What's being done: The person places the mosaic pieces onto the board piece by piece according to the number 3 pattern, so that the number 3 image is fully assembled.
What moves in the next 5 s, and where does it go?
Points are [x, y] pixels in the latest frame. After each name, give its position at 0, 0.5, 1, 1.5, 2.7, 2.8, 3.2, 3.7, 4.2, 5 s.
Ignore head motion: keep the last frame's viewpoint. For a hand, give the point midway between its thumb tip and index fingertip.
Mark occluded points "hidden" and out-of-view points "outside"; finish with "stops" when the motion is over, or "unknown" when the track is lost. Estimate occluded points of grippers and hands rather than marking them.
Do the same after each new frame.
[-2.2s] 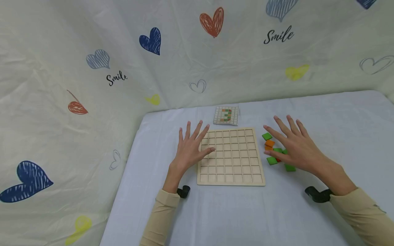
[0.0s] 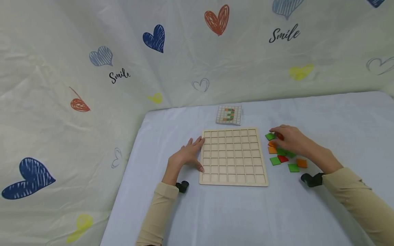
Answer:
orange square tile: [272, 145] [272, 144] [273, 143] [266, 142] [242, 139] [239, 140] [232, 141] [226, 139] stops
right hand: [277, 138] [278, 144] [278, 144] [269, 141] [248, 139] [246, 140] [239, 141] [232, 139] stops

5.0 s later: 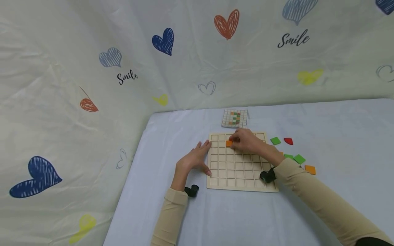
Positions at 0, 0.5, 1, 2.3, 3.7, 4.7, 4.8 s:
green square tile: [276, 141] [276, 141] hidden [278, 140] [267, 139] [250, 142] [248, 142]
right hand: [236, 144] [242, 142] [257, 142] [280, 143] [273, 141] [257, 142] [255, 142]

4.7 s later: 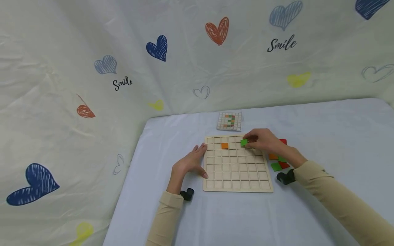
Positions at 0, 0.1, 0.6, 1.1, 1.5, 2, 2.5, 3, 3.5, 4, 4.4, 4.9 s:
green square tile: [244, 143] [242, 143] [235, 144] stops
right hand: [250, 143] [249, 143] [241, 144] [238, 145] [238, 146] [240, 145] [247, 144] [264, 142] [281, 142] [289, 142] [286, 143] [285, 139]

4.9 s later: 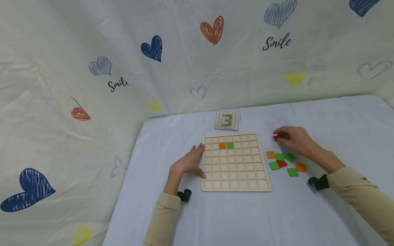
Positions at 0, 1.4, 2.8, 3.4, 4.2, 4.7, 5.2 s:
red quarter-circle tile: [276, 137] [255, 139] [237, 144] stops
right hand: [282, 138] [260, 138] [241, 142] [242, 142] [259, 146] [272, 150] [283, 156]

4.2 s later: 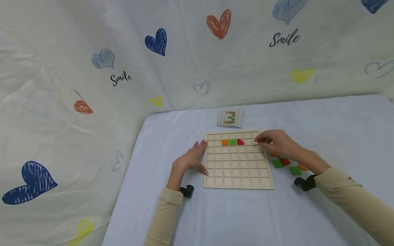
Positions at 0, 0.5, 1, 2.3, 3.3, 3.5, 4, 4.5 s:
green square tile: hidden hidden [284, 154] [275, 149] [256, 146] [253, 147] [248, 146] [246, 147]
right hand: [263, 144] [276, 149] [287, 155] [281, 149] [263, 147] [260, 147] [255, 147] [253, 148]

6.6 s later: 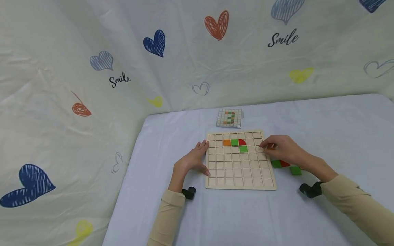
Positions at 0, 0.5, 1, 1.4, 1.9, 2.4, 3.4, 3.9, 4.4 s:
green square tile: hidden hidden hidden [293, 155] [293, 155] [289, 153] [265, 150] [254, 151] [245, 154]
right hand: [268, 151] [279, 150] [283, 152] [294, 154] [298, 156] [294, 153] [273, 151] [261, 152] [252, 155]

